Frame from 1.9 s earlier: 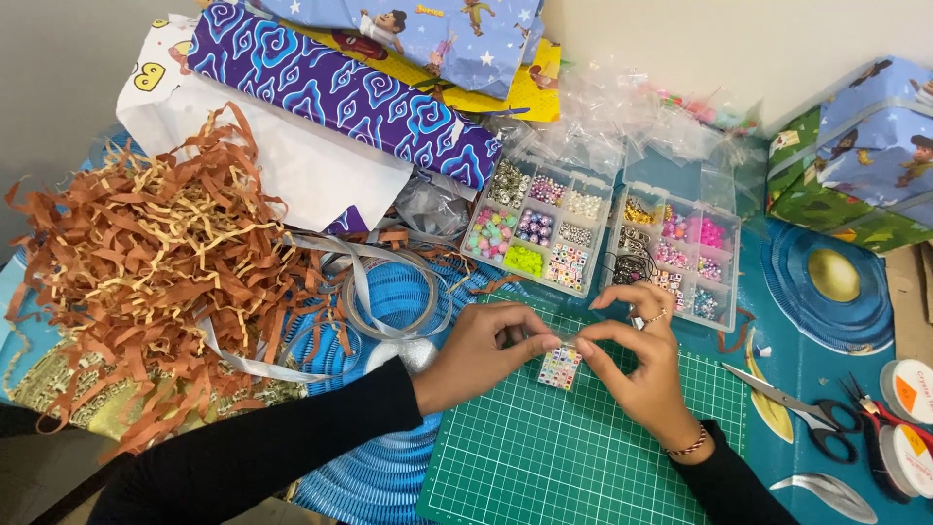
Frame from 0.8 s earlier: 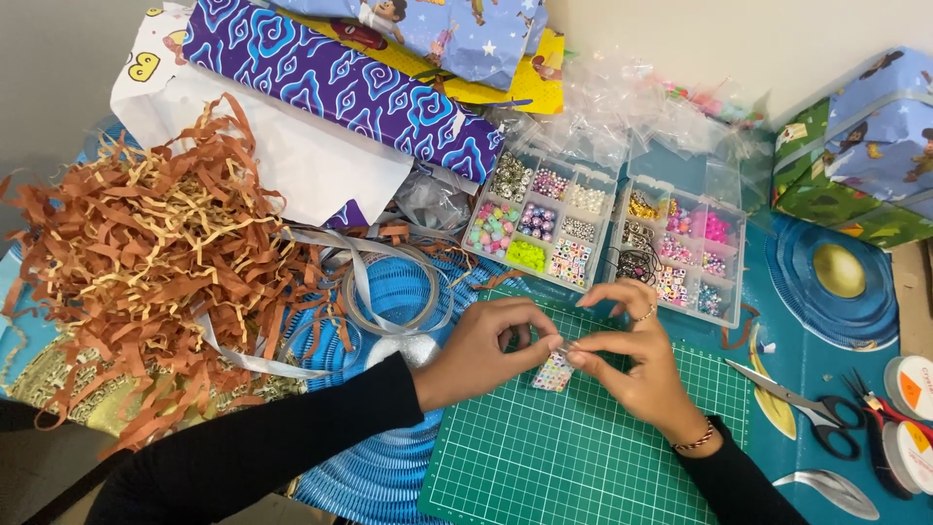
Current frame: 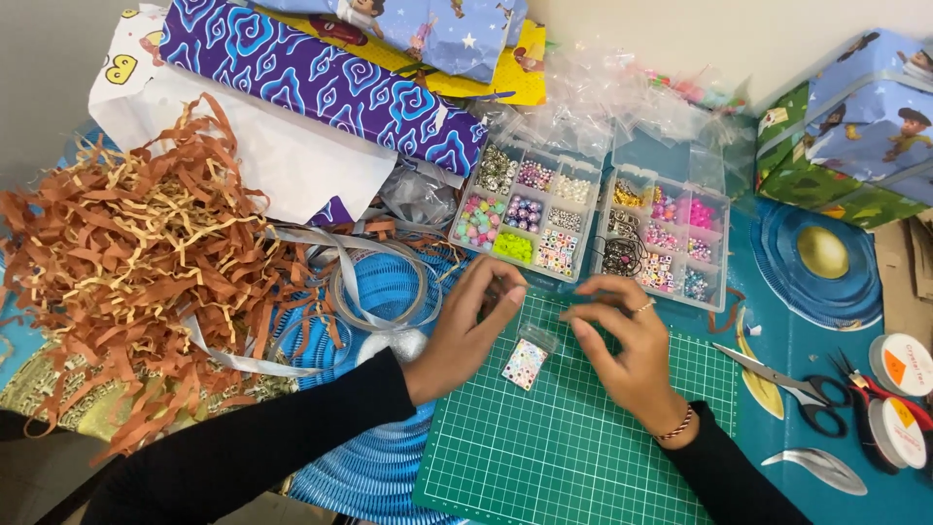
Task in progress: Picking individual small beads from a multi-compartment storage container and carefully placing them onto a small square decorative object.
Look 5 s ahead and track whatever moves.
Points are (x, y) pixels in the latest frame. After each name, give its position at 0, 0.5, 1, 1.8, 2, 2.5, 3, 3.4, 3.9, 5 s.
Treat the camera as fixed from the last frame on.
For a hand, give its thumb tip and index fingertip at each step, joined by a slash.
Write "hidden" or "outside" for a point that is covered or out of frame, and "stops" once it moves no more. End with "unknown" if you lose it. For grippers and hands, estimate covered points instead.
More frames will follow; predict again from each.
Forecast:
small clear bag for pastel beads: hidden hidden hidden hidden (508, 139) (557, 255) (551, 349) (539, 352) (538, 355) (536, 332)
left hand: (518, 288)/(524, 285) (505, 281)/(521, 289) (506, 284)/(520, 292) (504, 288)/(520, 294) (508, 285)/(522, 292) (514, 290)/(537, 275) (554, 375)/(569, 343) (553, 372)/(560, 354) (552, 358)/(556, 349) (541, 342)/(558, 320)
right hand: (568, 327)/(563, 328) (551, 383)/(533, 376) (530, 398)/(519, 382) (571, 185)/(562, 161) (528, 149)/(510, 120) (590, 242)/(574, 241) (572, 361)/(544, 347) (568, 398)/(542, 386) (567, 381)/(542, 382) (701, 218)/(692, 215)

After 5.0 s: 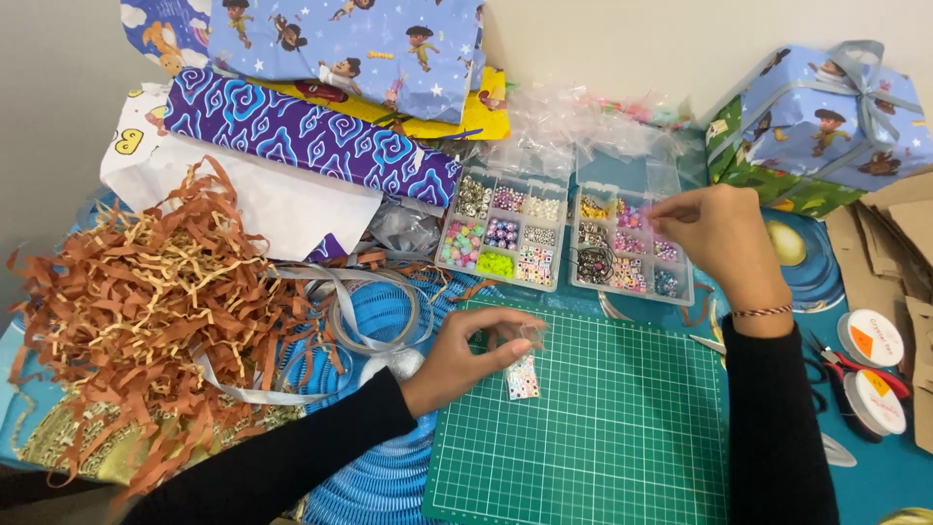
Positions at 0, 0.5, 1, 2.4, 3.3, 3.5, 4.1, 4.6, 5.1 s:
small clear bag for pastel beads: (522, 338) (521, 336) (521, 347) (515, 322) (513, 319) (511, 319) (506, 334) (507, 331) (506, 321)
left hand: (527, 346)/(541, 326) (529, 343)/(541, 325) (542, 362)/(545, 343) (525, 336)/(526, 297) (522, 333)/(524, 304) (516, 326)/(527, 307) (512, 327)/(524, 329) (512, 328)/(522, 328) (516, 327)/(522, 303)
right hand: (660, 222)/(652, 220) (682, 204)/(670, 205) (527, 235)/(513, 224) (528, 311)/(525, 304) (523, 313)/(519, 308) (504, 271)/(500, 276) (452, 268)/(440, 264) (452, 258)/(438, 263) (469, 235)/(457, 235)

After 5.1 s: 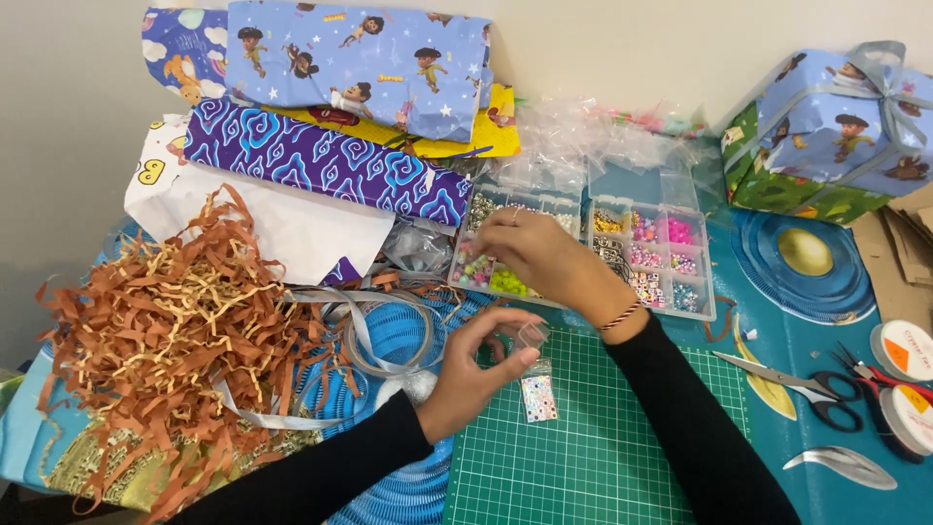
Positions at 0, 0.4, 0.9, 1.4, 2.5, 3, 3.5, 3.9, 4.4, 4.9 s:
small clear bag for pastel beads: (523, 341) (518, 324) (521, 323) (533, 357) (518, 338) (502, 332) (507, 332) (509, 335) (508, 343) (505, 334)
left hand: (534, 348)/(540, 323) (529, 336)/(531, 304) (527, 338)/(530, 305) (542, 364)/(552, 337) (528, 340)/(537, 314) (481, 308)/(529, 312) (489, 308)/(532, 316) (533, 342)/(538, 307) (495, 322)/(538, 310) (493, 327)/(532, 310)
right hand: (484, 254)/(472, 254) (548, 311)/(536, 318) (532, 318)/(516, 313) (500, 265)/(494, 255) (525, 328)/(517, 322) (488, 272)/(481, 268) (479, 277)/(474, 271) (491, 259)/(488, 261) stops

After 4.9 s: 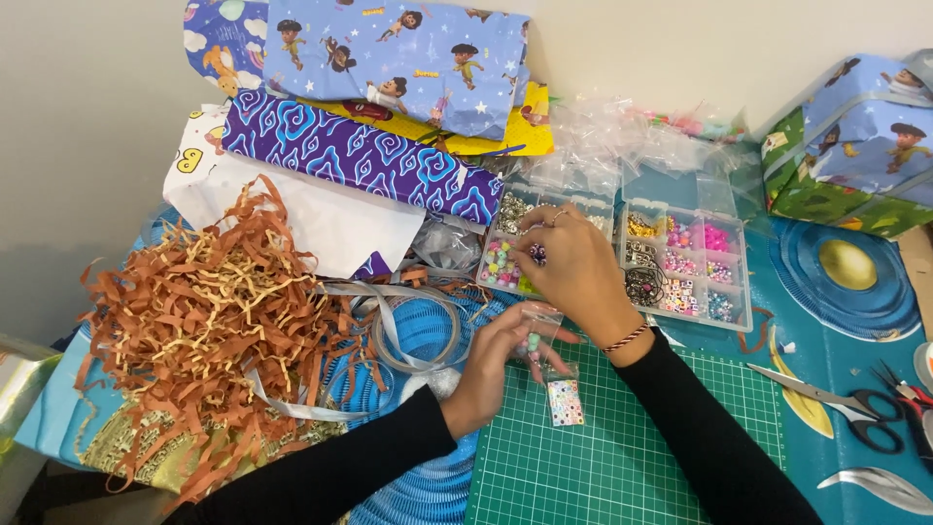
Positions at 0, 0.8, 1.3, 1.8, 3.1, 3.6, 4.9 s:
small clear bag for pastel beads: (534, 335) (533, 346) (538, 358) (537, 347) (547, 346) (545, 344) (544, 329)
left hand: (523, 328)/(562, 312) (565, 348)/(565, 331) (567, 362)/(581, 341) (562, 349)/(568, 338) (569, 352)/(561, 344) (567, 350)/(562, 338) (561, 335)/(560, 303)
right hand: (520, 256)/(522, 257) (555, 313)/(546, 313) (531, 277)/(527, 277) (498, 261)/(504, 263) (505, 267)/(489, 278) (506, 262)/(490, 272) (551, 308)/(549, 311)

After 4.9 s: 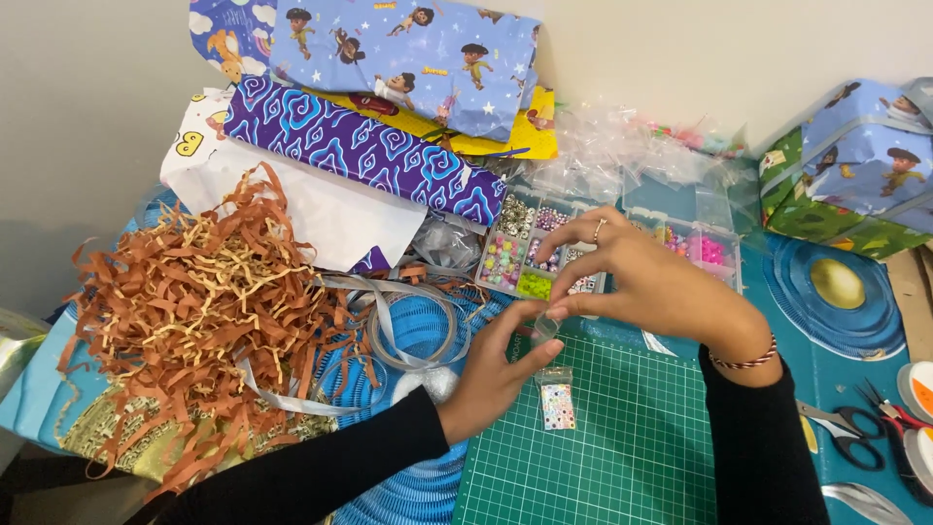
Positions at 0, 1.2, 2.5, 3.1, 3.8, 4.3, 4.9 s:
small clear bag for pastel beads: (541, 332) (554, 359) (551, 337) (563, 369) (542, 362) (548, 362) (553, 345)
left hand: (558, 340)/(557, 308) (576, 372)/(573, 357) (554, 345)/(576, 314) (578, 386)/(596, 355) (545, 341)/(580, 336) (551, 348)/(577, 342) (572, 364)/(595, 351)
right hand: (550, 312)/(547, 316) (503, 250)/(498, 245) (568, 315)/(562, 313) (535, 272)/(530, 268) (525, 254)/(519, 249) (555, 336)/(553, 356) (574, 329)/(574, 338)

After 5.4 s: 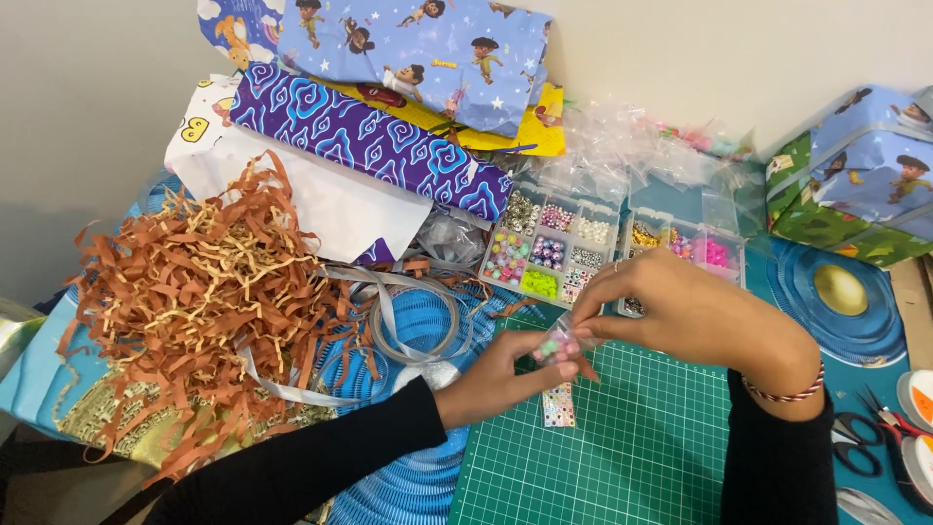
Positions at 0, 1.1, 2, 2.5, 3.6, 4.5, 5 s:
small clear bag for pastel beads: (558, 346) (577, 348) (578, 349) (572, 342) (572, 337) (568, 336) (577, 335)
left hand: (575, 365)/(598, 359) (568, 351)/(590, 357) (577, 360)/(594, 358) (567, 354)/(556, 367) (564, 354)/(565, 343) (560, 345)/(570, 343) (565, 349)/(556, 365)
right hand: (577, 335)/(571, 342) (598, 332)/(589, 335) (601, 335)/(589, 337) (597, 336)/(587, 336) (597, 326)/(585, 331) (590, 326)/(578, 330) (606, 318)/(591, 324)

